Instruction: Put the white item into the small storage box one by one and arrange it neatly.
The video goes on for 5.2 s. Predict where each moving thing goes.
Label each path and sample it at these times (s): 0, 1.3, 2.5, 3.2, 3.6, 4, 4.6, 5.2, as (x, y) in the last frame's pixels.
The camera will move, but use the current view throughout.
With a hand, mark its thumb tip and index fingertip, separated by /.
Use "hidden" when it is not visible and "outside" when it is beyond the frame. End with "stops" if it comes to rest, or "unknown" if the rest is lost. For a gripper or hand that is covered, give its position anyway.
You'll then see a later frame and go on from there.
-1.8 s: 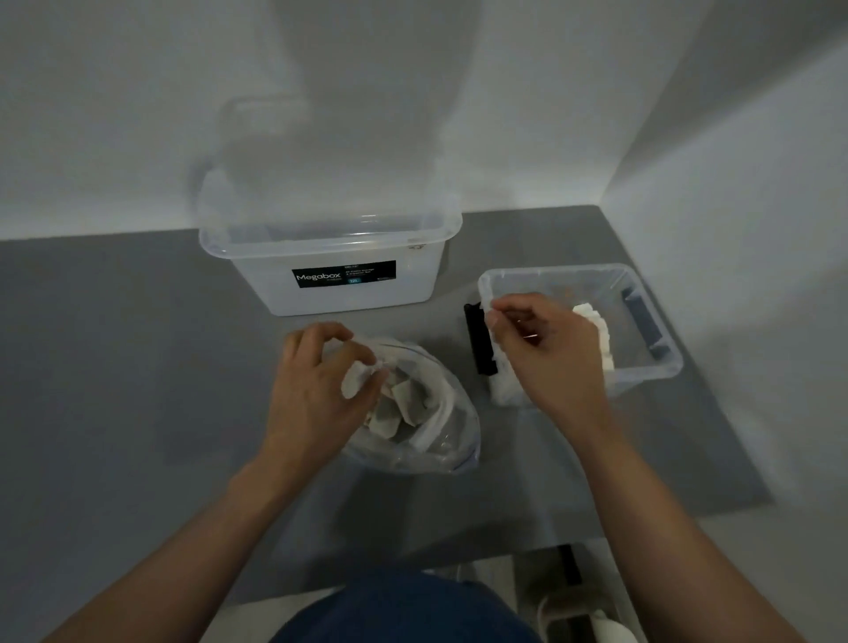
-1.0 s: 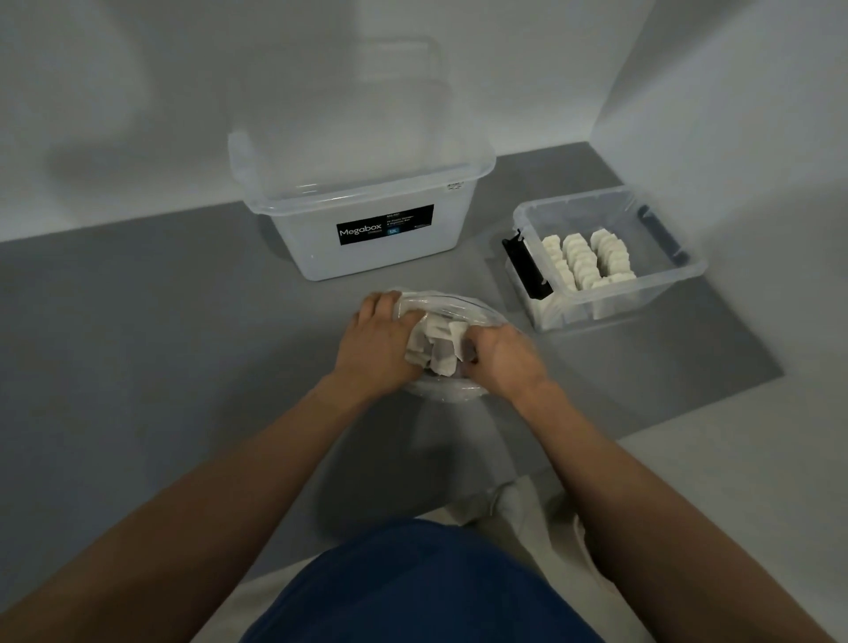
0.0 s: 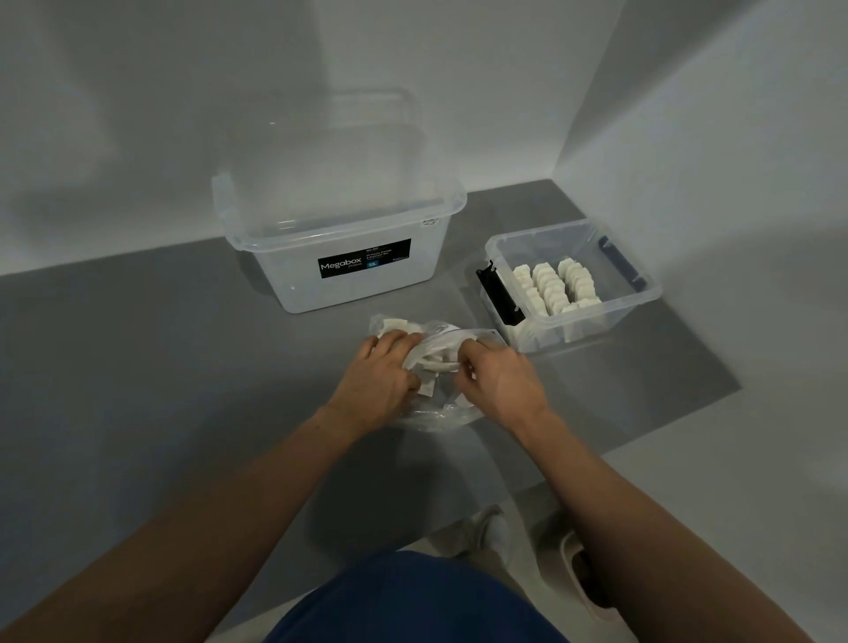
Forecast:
clear plastic bag: (437, 374) (462, 367) (462, 367) (462, 367) (462, 367) (445, 365) (426, 373) (416, 373)
white sachet: (445, 361) (541, 258) hidden hidden hidden hidden hidden hidden
white sachet: (424, 382) (506, 259) (553, 265) hidden hidden hidden hidden hidden
left hand: (410, 395)/(404, 395) (490, 253)/(495, 250) (549, 262)/(541, 251) (560, 310)/(514, 259) (528, 297)/(499, 266) (429, 383)/(414, 368) (402, 398)/(396, 334) (399, 385)/(394, 329)
right hand: (462, 367)/(467, 365) (549, 245)/(544, 247) (561, 256)/(549, 256) (519, 290)/(524, 290) (545, 262)/(551, 262) (451, 370)/(443, 373) (419, 371)/(420, 348) (430, 364)/(435, 371)

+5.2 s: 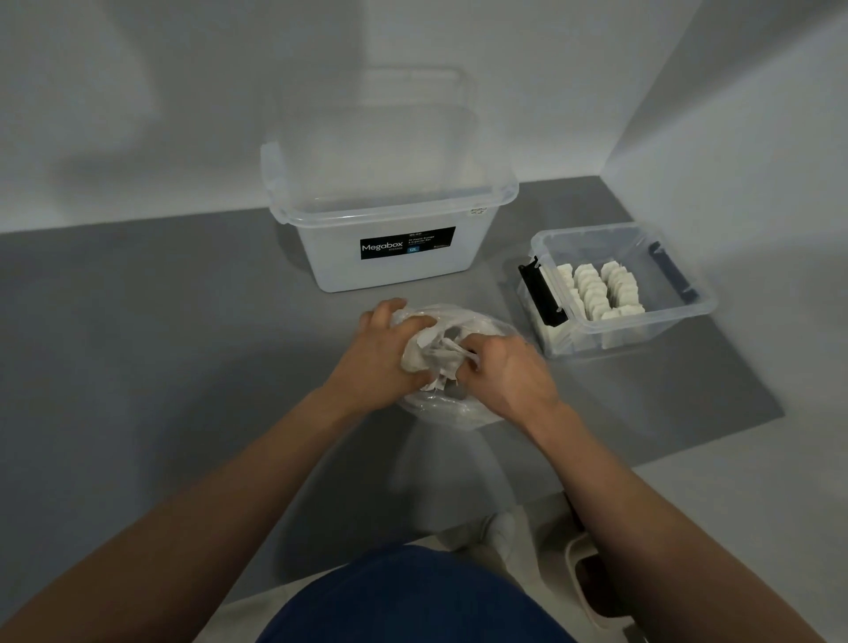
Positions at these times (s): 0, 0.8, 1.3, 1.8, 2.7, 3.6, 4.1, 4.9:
clear plastic bag: (450, 365) (471, 372) stops
white sachet: hidden (483, 297) (498, 318) (547, 297) (599, 304) (617, 304) stops
white sachet: hidden (439, 299) (463, 336) (538, 331) (560, 274) (594, 255) (608, 261) (621, 247)
left hand: (433, 376)/(432, 318) (450, 307)/(457, 298) (489, 345)/(496, 332) (547, 317)/(550, 316) (576, 288)/(562, 268) (603, 271)/(590, 261) (596, 255)/(590, 233) (611, 283)/(585, 239)
right hand: (466, 357)/(470, 365) (481, 319)/(475, 307) (507, 319)/(512, 310) (561, 280)/(555, 280) (603, 290)/(594, 289) (614, 255)/(606, 248) (613, 273)/(614, 272) (631, 234)/(624, 234)

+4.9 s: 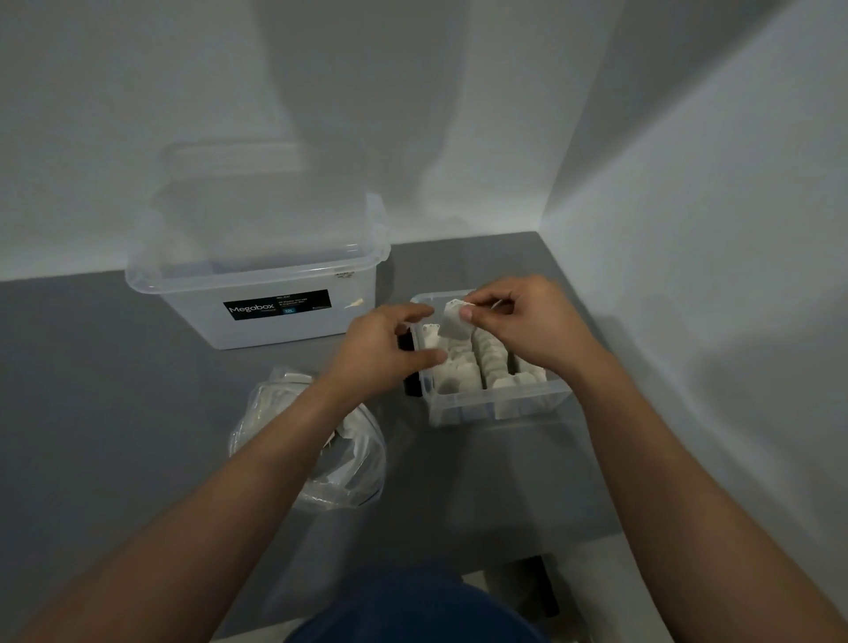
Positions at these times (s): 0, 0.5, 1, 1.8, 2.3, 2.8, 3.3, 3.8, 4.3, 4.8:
clear plastic bag: (321, 444) (321, 444) (321, 444) (309, 434) (304, 430) (295, 427) (277, 435) (290, 433) stops
white sachet: hidden hidden hidden hidden hidden (288, 424) (294, 430) (300, 437) (298, 404) (345, 368)
white sachet: hidden hidden hidden hidden hidden hidden (262, 411) (256, 410) (255, 402) (283, 397)
left hand: (448, 356)/(433, 308) (449, 397)/(427, 320) (411, 374)/(398, 334) (271, 456)/(279, 392) (270, 458)/(274, 388) (263, 434)/(268, 418) (246, 403)/(250, 400) (248, 402)/(256, 395) (249, 389)/(265, 382) (278, 382)/(287, 376)
right hand: (462, 307)/(460, 305) (446, 377)/(447, 370) (448, 342)/(455, 332) (305, 450)/(310, 420) (307, 433)/(317, 433) (303, 418)/(305, 413) (309, 424)/(303, 417) (318, 418)/(310, 407) (312, 394)/(311, 388) (368, 355)/(363, 350)

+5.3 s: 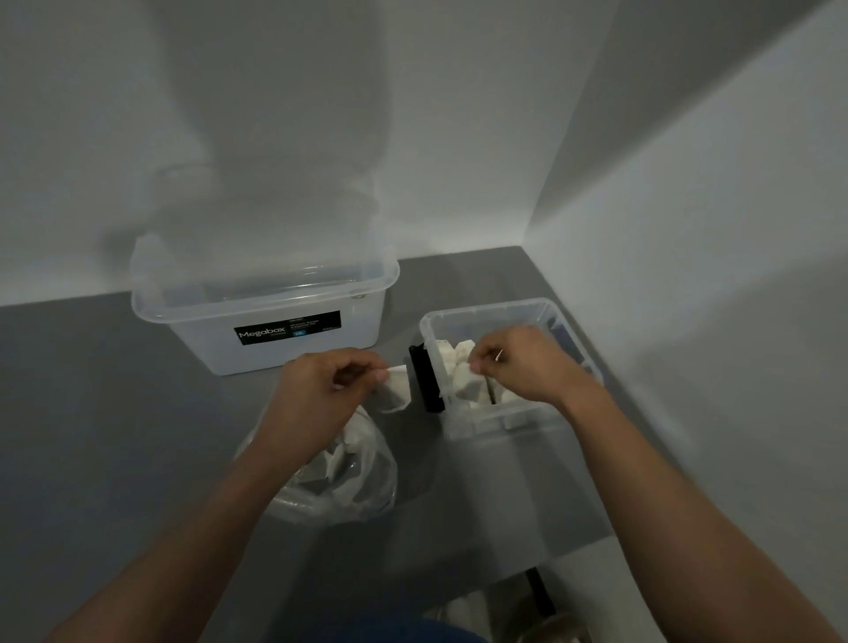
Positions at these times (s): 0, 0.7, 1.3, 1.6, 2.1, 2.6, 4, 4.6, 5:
clear plastic bag: (331, 468) (331, 468) (331, 468) (331, 468) (331, 468) (334, 453) (313, 469) stops
white sachet: (392, 388) (431, 377) (480, 364) (471, 386) hidden hidden hidden hidden hidden
white sachet: hidden hidden hidden hidden hidden hidden (332, 423) (395, 387) (496, 318)
left hand: (381, 374)/(391, 367) (422, 364)/(427, 359) (479, 403)/(450, 342) (478, 414)/(445, 348) (477, 412)/(445, 345) (310, 435)/(297, 419) (299, 460)/(294, 408) (377, 428)/(378, 416) (475, 415)/(442, 343)
right hand: (476, 364)/(472, 368) (476, 340)/(469, 337) (494, 349)/(488, 351) (482, 378)/(475, 378) (469, 393)/(466, 389) (419, 414)/(414, 399) (304, 436)/(314, 421) (388, 383)/(381, 379) (512, 312)/(506, 314)

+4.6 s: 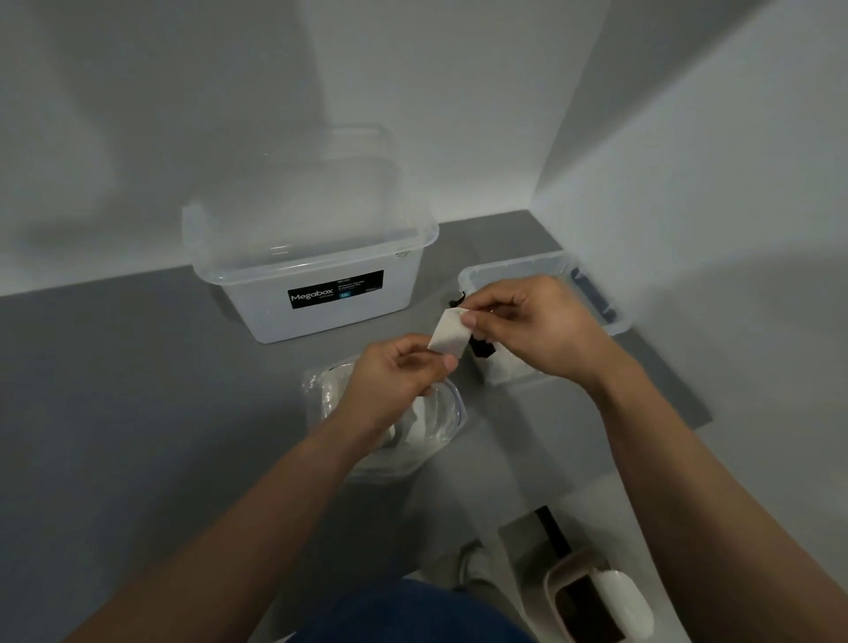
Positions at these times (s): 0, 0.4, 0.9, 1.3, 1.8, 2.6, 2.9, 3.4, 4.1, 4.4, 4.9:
clear plastic bag: (390, 422) (390, 422) (390, 422) (390, 422) (383, 407) (407, 408) (405, 411) (399, 410) (412, 421) stops
white sachet: (450, 333) (531, 267) (497, 311) (504, 307) stops
white sachet: hidden hidden hidden hidden hidden hidden hidden (405, 394) (420, 341) (435, 362) (541, 260)
white sachet: hidden hidden hidden hidden hidden hidden hidden hidden (387, 333) (410, 337) (456, 316)
left hand: (453, 361)/(450, 352) (531, 350)/(491, 290) (531, 347)/(492, 299) (525, 349)/(494, 307) (359, 409)/(346, 394) (374, 428)/(372, 360) (374, 438)/(373, 365) (390, 420)/(376, 364) (408, 345)/(412, 334) (428, 354)/(429, 341) (460, 329)/(454, 321)
right hand: (467, 316)/(459, 313) (555, 256)/(548, 259) (515, 288)/(514, 294) (520, 275)/(520, 279) (413, 412)/(397, 407) (396, 422)/(390, 400) (387, 415)/(388, 402) (420, 397)/(420, 395) (427, 356)/(437, 312) (447, 347)/(440, 335) (562, 254)/(557, 252)

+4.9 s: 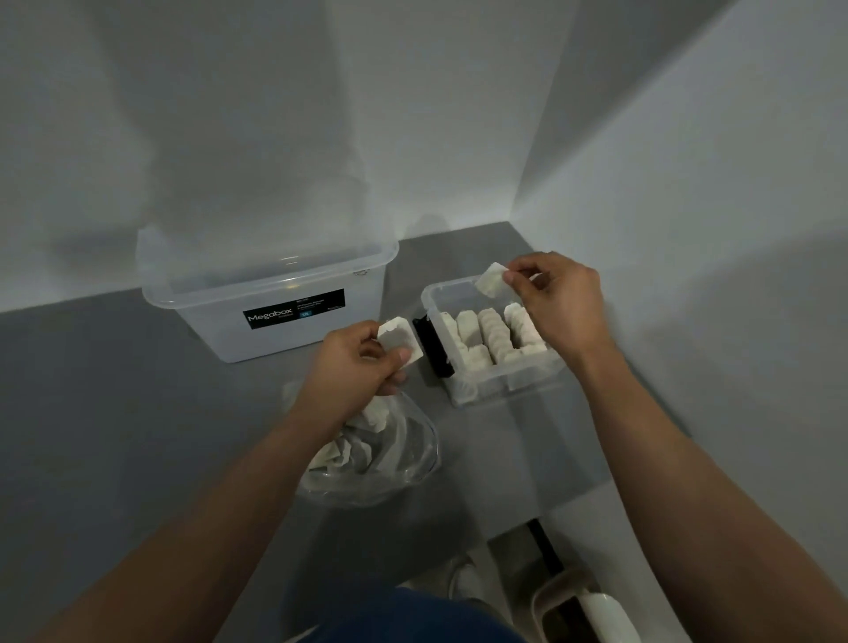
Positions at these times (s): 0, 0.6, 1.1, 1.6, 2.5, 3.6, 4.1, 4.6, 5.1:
clear plastic bag: (368, 448) (368, 448) (368, 448) (368, 448) (368, 448) (367, 434) (353, 429) (325, 443) (326, 458)
white sachet: (492, 280) (473, 335) (484, 335) (484, 335) (484, 335) hidden hidden hidden hidden
white sachet: (399, 339) (414, 334) (443, 301) (472, 299) (494, 303) (479, 341) (479, 341) hidden hidden
left hand: (405, 352)/(400, 344) (420, 339)/(422, 330) (460, 313)/(459, 310) (461, 301)/(460, 287) (477, 366)/(447, 311) (340, 409)/(326, 394) (303, 447)/(308, 390) (304, 457)/(293, 401) (352, 393)/(338, 347)
right hand: (511, 274)/(508, 271) (479, 326)/(476, 323) (468, 295)/(461, 287) (487, 315)/(491, 318) (503, 286)/(498, 292) (401, 370)/(393, 359) (328, 461)/(326, 441) (331, 444)/(325, 433) (377, 374)/(368, 374)

